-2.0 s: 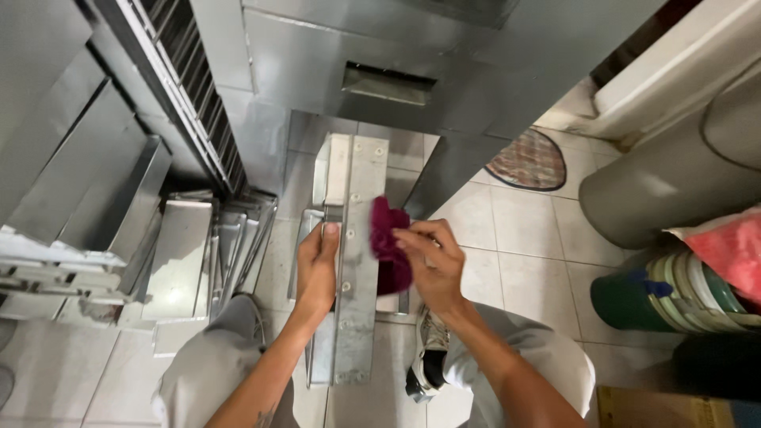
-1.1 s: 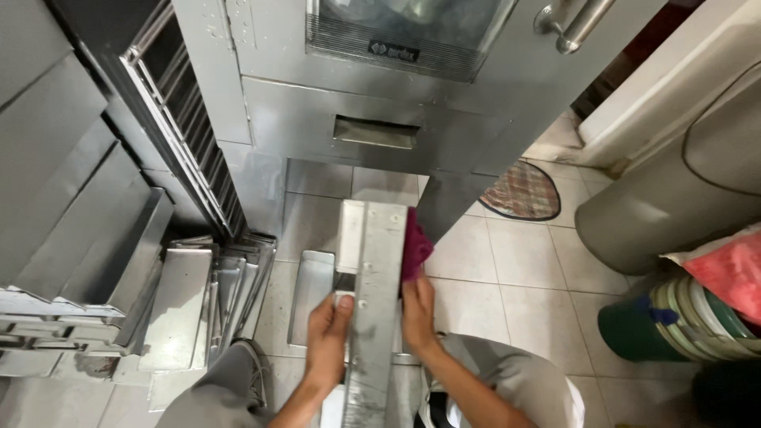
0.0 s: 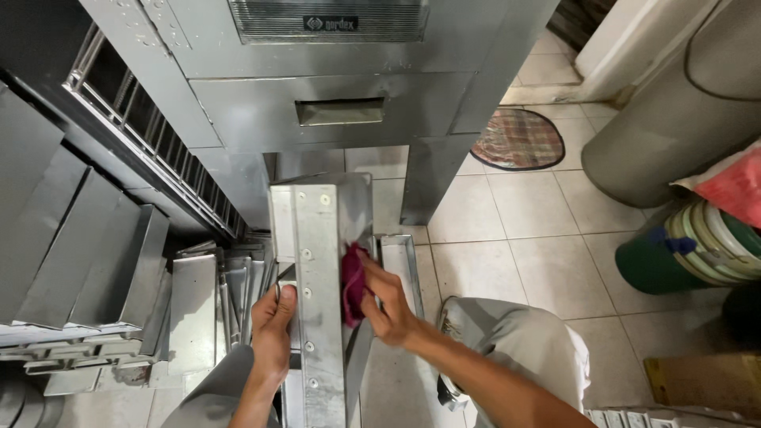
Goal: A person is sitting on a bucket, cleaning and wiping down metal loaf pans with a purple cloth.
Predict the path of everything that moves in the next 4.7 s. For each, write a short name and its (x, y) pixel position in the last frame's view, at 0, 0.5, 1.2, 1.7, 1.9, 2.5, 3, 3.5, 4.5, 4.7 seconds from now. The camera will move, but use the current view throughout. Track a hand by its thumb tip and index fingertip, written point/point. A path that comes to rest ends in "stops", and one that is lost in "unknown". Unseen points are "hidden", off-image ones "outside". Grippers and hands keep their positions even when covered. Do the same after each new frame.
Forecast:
strapped metal loaf pan set: (321, 303) (331, 301) (334, 297) (331, 293) (334, 293) (340, 294) (336, 311) (337, 298) stops
purple cloth: (353, 285) (370, 286) (370, 294) (368, 292) (366, 298) (376, 308) (390, 294) (396, 313) (394, 233) (404, 235)
left hand: (290, 294)/(306, 302) (304, 292)/(307, 315) (314, 291)/(328, 310) (309, 286)/(306, 312) (309, 289)/(308, 312) (319, 296)/(335, 306) (315, 281)/(317, 308) (326, 261)/(332, 254) (311, 259)/(317, 256) (314, 259)/(324, 258)
right hand: (359, 294)/(356, 309) (369, 291)/(375, 297) (375, 305)/(350, 296) (379, 278)/(372, 267) (367, 302)/(362, 266) (377, 308)/(355, 313) (414, 286)/(394, 272) (357, 275)/(363, 265) (418, 224)/(418, 213) (437, 210)/(433, 200)

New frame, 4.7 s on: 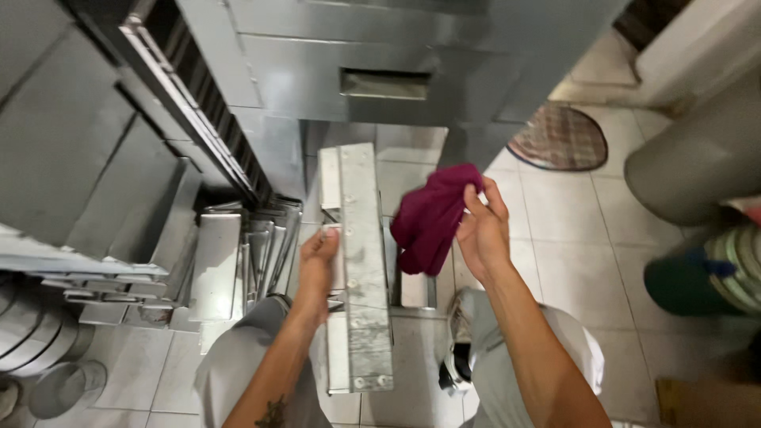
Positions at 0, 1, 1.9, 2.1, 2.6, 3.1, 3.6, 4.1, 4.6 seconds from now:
strapped metal loaf pan set: (357, 269) (363, 257) (367, 259) (368, 256) (366, 259) (378, 268) (351, 281) (364, 272) (369, 280)
purple cloth: (433, 218) (400, 233) (400, 264) (396, 253) (404, 245) (407, 239) (403, 275) (429, 218) (408, 220)
left hand: (341, 229)/(350, 230) (339, 241)/(352, 252) (342, 257)/(360, 261) (339, 254)/(327, 275) (342, 241)/(348, 263) (325, 210)/(328, 231) (330, 220)/(326, 220) (345, 237)/(346, 252) (349, 254)/(325, 284)
right hand: (470, 196)/(467, 185) (415, 262)/(386, 238) (406, 289)/(375, 271) (408, 274)/(380, 264) (402, 245)/(391, 255) (380, 259)/(383, 245) (405, 256)/(398, 264) (459, 235)/(446, 233) (411, 257)/(408, 270)

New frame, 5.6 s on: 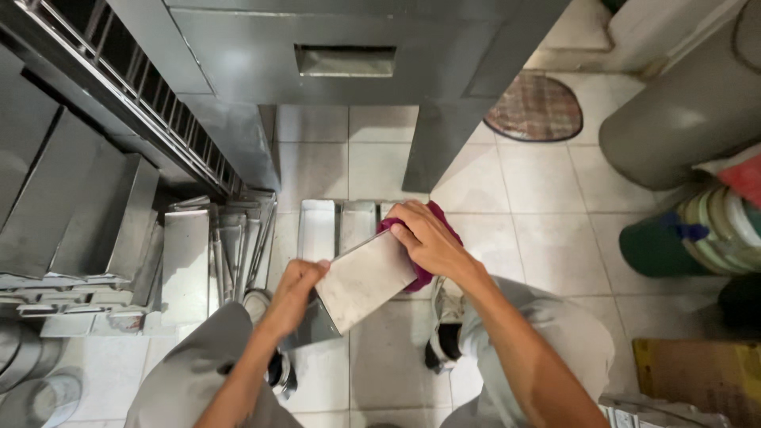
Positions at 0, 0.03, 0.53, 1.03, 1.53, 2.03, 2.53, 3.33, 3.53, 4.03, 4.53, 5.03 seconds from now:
strapped metal loaf pan set: (360, 283) (360, 282) (363, 294) (370, 261) (368, 265) (366, 259) (370, 269) (371, 261) (367, 270) (362, 259) (361, 250) (357, 241)
purple cloth: (426, 241) (426, 246) (433, 236) (448, 177) (386, 227) (377, 244) (388, 224) (372, 263) (383, 217) (388, 216) (406, 219) (416, 231)
left hand: (329, 274)/(322, 293) (330, 275)/(325, 289) (374, 270)/(378, 276) (355, 253)/(361, 261) (362, 250)/(366, 250) (350, 233)/(363, 241) (349, 233)/(362, 233) (349, 237)/(353, 230) (349, 238)/(351, 229) (344, 231)/(347, 226) (355, 240)/(347, 227) (364, 242)/(344, 219)
right hand: (391, 234)/(387, 232) (394, 234)/(391, 238) (378, 254)/(384, 261) (483, 168)/(470, 157) (389, 239)/(383, 233) (374, 263)/(364, 237) (381, 253)/(373, 223) (359, 297)/(347, 283) (387, 244)/(379, 216) (390, 242)/(383, 218) (421, 215)/(414, 212) (454, 215)/(446, 213)

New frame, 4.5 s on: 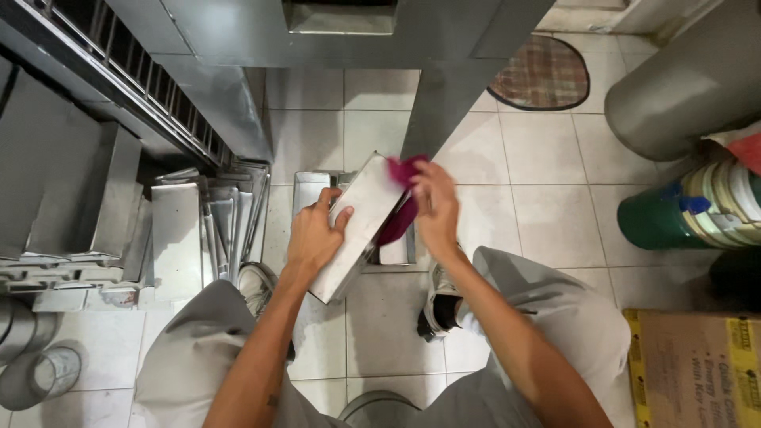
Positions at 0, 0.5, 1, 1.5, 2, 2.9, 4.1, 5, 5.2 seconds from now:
strapped metal loaf pan set: (357, 228) (353, 219) (343, 216) (333, 214) (339, 218) stops
purple cloth: (404, 196) (415, 208) (404, 205) (365, 228) (386, 209) (374, 231) (393, 206) (387, 230) (376, 241)
left hand: (350, 217)/(342, 204) (360, 220)/(339, 195) (355, 227)/(329, 186) (351, 221)/(324, 182) (361, 231)/(336, 187) (363, 236)/(341, 191) (360, 233)/(339, 189) (350, 228)/(333, 187) (351, 229)/(334, 187)
right hand: (421, 192)/(413, 189) (454, 191)/(445, 190) (429, 188)/(434, 193) (359, 262)/(350, 249) (383, 263)/(371, 235) (336, 289)/(327, 271) (382, 240)/(380, 229) (386, 246)/(378, 246) (373, 266)/(370, 268)

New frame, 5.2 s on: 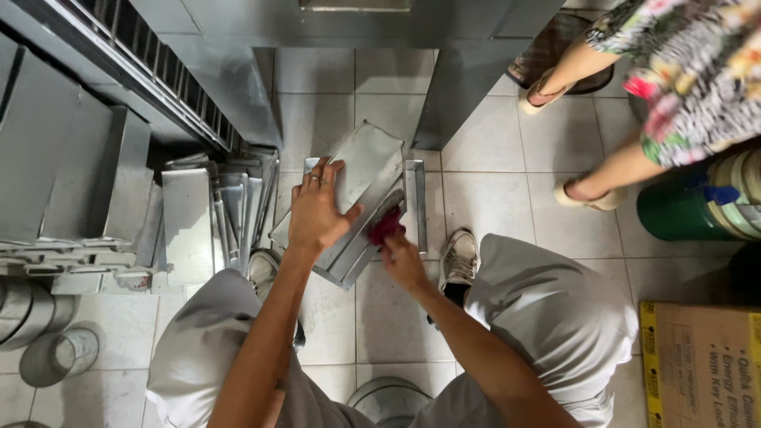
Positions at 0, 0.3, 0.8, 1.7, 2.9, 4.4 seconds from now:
purple cloth: (385, 228) (373, 255) (392, 238) (403, 218) (402, 215) (371, 286)
right hand: (382, 253)/(379, 255) (362, 299)/(352, 285) (363, 278)/(361, 269) (372, 248)/(375, 246) (374, 253)/(375, 231) (400, 253)/(397, 247)

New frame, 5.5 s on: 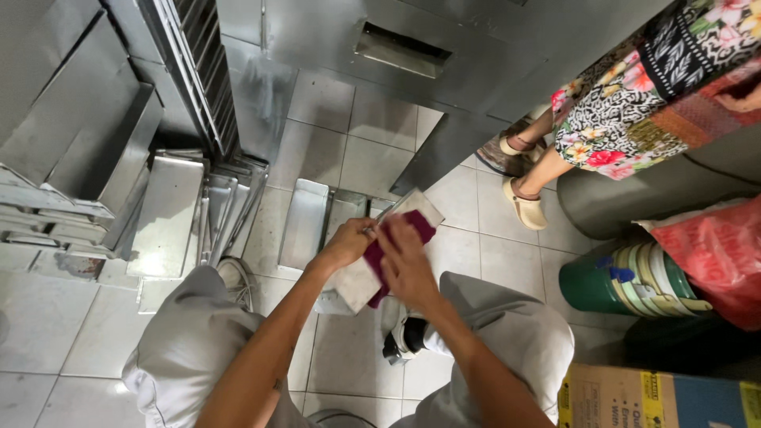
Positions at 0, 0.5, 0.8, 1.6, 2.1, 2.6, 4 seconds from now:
strapped metal loaf pan set: (375, 256) (377, 254) (380, 251) (384, 252) (384, 249) (384, 249) (359, 227)
purple cloth: (398, 247) (398, 239) (378, 259) (391, 252) (381, 270) (378, 266) (479, 236)
left hand: (377, 236)/(386, 236) (377, 219)/(381, 234) (374, 214)/(378, 238) (380, 223)/(379, 229) (385, 222)/(383, 226) (381, 224)/(382, 229) (377, 238)/(382, 235)
right hand: (383, 264)/(375, 234) (392, 257)/(385, 235) (367, 300)/(353, 276) (384, 292)/(376, 268) (377, 309)/(363, 286) (366, 303)/(357, 285) (520, 226)/(513, 221)

